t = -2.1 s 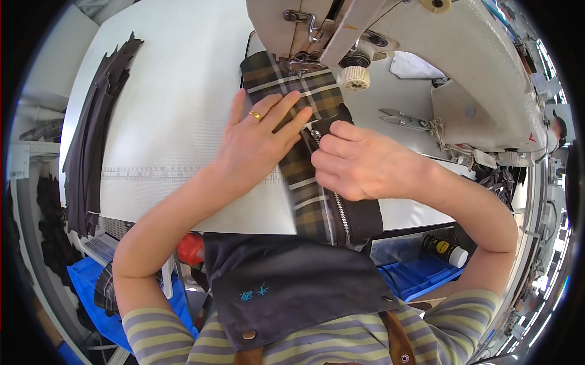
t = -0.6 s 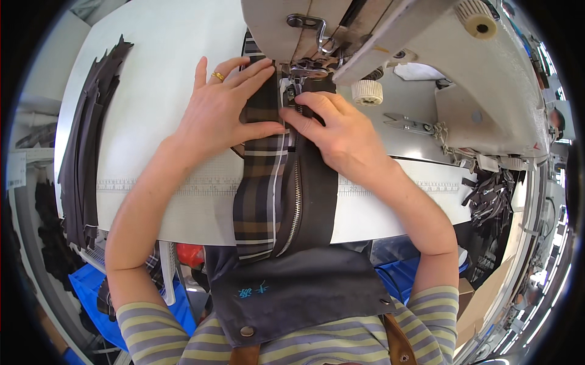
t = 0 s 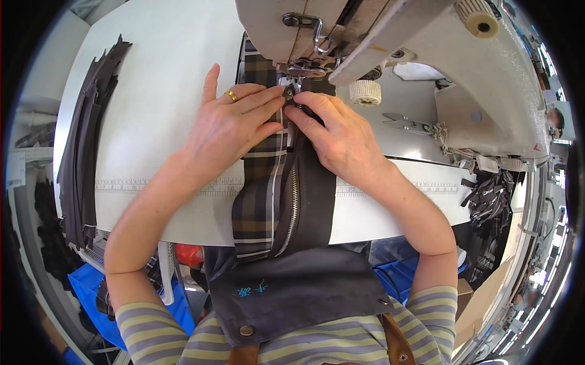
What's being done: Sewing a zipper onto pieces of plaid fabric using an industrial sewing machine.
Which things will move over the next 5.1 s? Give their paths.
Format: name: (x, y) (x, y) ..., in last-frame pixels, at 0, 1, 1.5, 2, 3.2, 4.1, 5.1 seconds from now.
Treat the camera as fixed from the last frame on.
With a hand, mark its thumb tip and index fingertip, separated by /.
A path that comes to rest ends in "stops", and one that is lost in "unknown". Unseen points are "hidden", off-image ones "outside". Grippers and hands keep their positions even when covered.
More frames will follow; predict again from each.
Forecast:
plaid fabric panel with zipper: (286, 192) (286, 191) (286, 193) (287, 191) (298, 182) (288, 199) (290, 192)
dark fabric strip: hidden hidden hidden hidden (86, 168) (197, 240) (249, 186)
left hand: (275, 126)/(277, 99) (274, 128)/(278, 107) (275, 138)/(281, 117) (271, 122)/(281, 100) (69, 122)/(73, 121) (166, 238)/(189, 212) (257, 120)/(280, 100)
right hand: (306, 130)/(294, 110) (308, 129)/(298, 112) (294, 140)/(292, 113) (296, 140)/(292, 111) (307, 133)/(300, 108) (296, 134)/(294, 113) (295, 141)/(296, 115)

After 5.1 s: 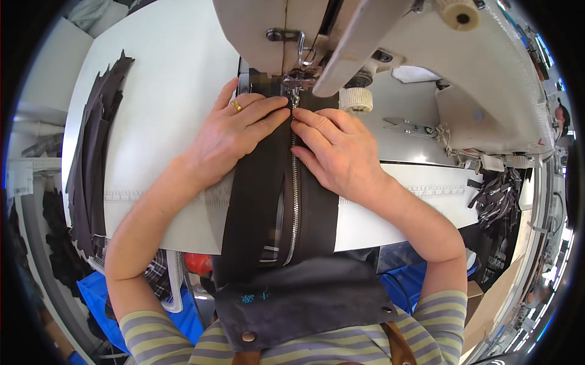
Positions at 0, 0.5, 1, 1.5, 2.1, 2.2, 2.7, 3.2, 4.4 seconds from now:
left hand: (260, 131)/(281, 111) (258, 126)/(280, 105) (257, 129)/(284, 106) (260, 132)/(289, 111) (252, 136)/(291, 113) (250, 134)/(291, 111) (248, 133)/(290, 107) (253, 128)/(298, 106) (257, 132)/(286, 106)
right hand: (297, 151)/(297, 126) (297, 152)/(298, 129) (295, 150)/(298, 127) (301, 155)/(300, 125) (303, 146)/(304, 106) (303, 143)/(303, 105) (307, 154)/(308, 107) unknown

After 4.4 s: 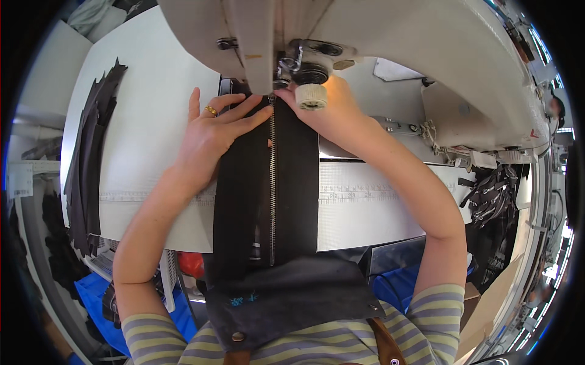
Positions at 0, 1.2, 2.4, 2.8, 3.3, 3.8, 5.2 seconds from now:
left hand: (240, 134)/(267, 108) (233, 131)/(271, 106) (236, 135)/(269, 118) (248, 147)/(268, 119) (245, 144)/(271, 119) (245, 128)/(271, 105) (240, 129)/(271, 110)
right hand: (284, 92)/(291, 95) (285, 82)/(285, 88) (286, 102)/(286, 89) (286, 102)/(287, 88) (282, 103)/(286, 95) (289, 93)/(302, 90) (308, 119)/(280, 99)

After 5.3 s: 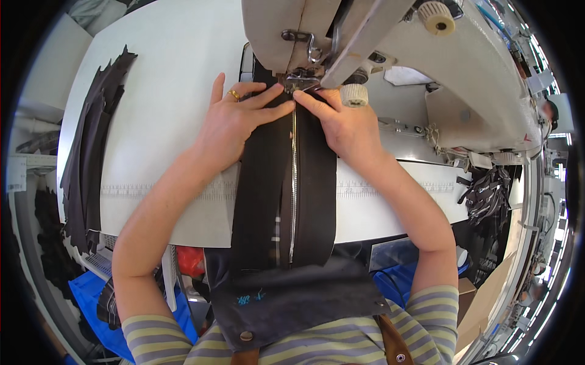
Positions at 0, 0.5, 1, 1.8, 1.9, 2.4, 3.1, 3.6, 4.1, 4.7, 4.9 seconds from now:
plaid fabric panel with zipper: (295, 178) (300, 170) (297, 177) (296, 173) (295, 172) (294, 170) (294, 173) (295, 170) (296, 169) (296, 169) (297, 162)
dark fabric strip: (261, 178) (272, 164) (270, 179) (268, 171) (268, 170) (270, 189) (270, 176) (269, 172) (271, 170) (271, 171) (272, 165)
left hand: (258, 121)/(287, 103) (244, 218)/(266, 184) (231, 235)/(238, 230) (253, 245)/(266, 235) (253, 245)/(267, 235) (255, 225)/(274, 205) (260, 236)/(281, 219) (262, 239)/(280, 223) (268, 252)/(276, 212) (279, 140)/(283, 109) (281, 137)/(286, 107)
right hand: (321, 114)/(301, 96) (313, 179)/(307, 155) (317, 202)/(301, 182) (301, 230)/(292, 211) (299, 234)/(292, 214) (299, 250)/(287, 232) (300, 249)/(288, 232) (301, 249)/(291, 234) (303, 253)/(288, 232) (301, 254)/(288, 230) (303, 249)/(290, 227)

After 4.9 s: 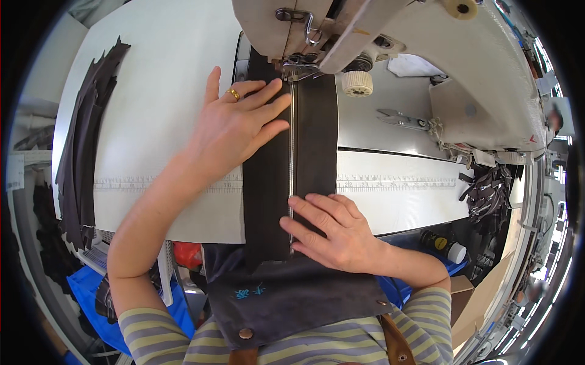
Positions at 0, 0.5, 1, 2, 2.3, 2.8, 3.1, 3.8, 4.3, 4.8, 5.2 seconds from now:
plaid fabric panel with zipper: (293, 153) (294, 121) (295, 97) (289, 123) (287, 118) (280, 123) (279, 121) (284, 103) (270, 128) (263, 131) (285, 112)
dark fabric strip: (268, 157) (268, 118) (264, 82) (262, 70) (264, 68) (269, 66) (276, 66) (260, 77) (254, 48) (256, 81) (260, 56)
left hand: (278, 127)/(283, 96) (279, 140)/(285, 100) (279, 136)/(285, 98) (275, 110)/(283, 95) (269, 101)/(278, 85) (272, 93)/(276, 85) (275, 87)/(278, 77) (272, 84)/(276, 79) (274, 82)/(278, 78) (275, 82)/(278, 79) (271, 92)/(278, 84)
right hand: (300, 244)/(286, 222) (307, 225)/(289, 206) (312, 184)/(291, 163) (324, 112)/(313, 91) (336, 80)/(329, 90) (295, 96)/(303, 90) (285, 87)/(294, 84) (285, 141)/(284, 130) (273, 153)/(274, 110) (266, 161)/(264, 114) (277, 161)/(264, 130)

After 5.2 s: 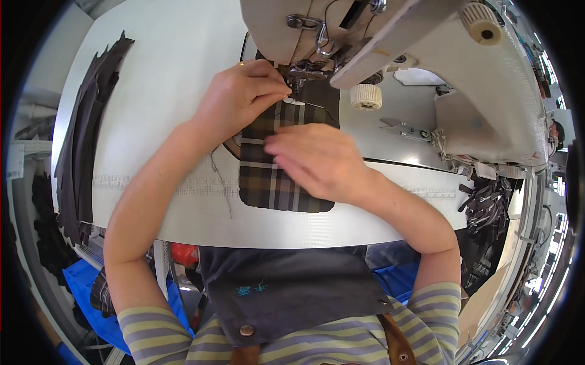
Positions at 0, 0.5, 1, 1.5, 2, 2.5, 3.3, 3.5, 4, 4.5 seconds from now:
plaid fabric panel with zipper: (289, 117) (289, 127) (288, 121) (286, 117) (285, 116) (240, 82) (197, 146) (204, 153) (254, 151) (125, 328)
dark fabric strip: (265, 58) (266, 69) (263, 67) (261, 78) (259, 90) (207, 85) (177, 160) (184, 167) (235, 164) (126, 338)
metal thread snips: (407, 130) (407, 130) (407, 130) (407, 130) (407, 130) (432, 123) (305, 165) (320, 147) (378, 124) (412, 111)
left hand: (275, 95)/(283, 88) (263, 105)/(282, 96) (264, 97)/(282, 91) (261, 93)/(279, 89) (251, 84)/(260, 73) (250, 129)/(249, 128) (234, 257)/(234, 257) (212, 261)/(220, 252) (210, 123)/(194, 120) (94, 326)/(80, 328)
right hand: (278, 166)/(266, 135) (325, 115)/(299, 97) (320, 108)/(304, 98) (329, 103)/(294, 90) (380, 130)/(370, 104) (421, 121)/(428, 115) (307, 163)/(310, 150) (319, 151)/(322, 137) (276, 224)/(254, 194) (418, 121)/(414, 104)

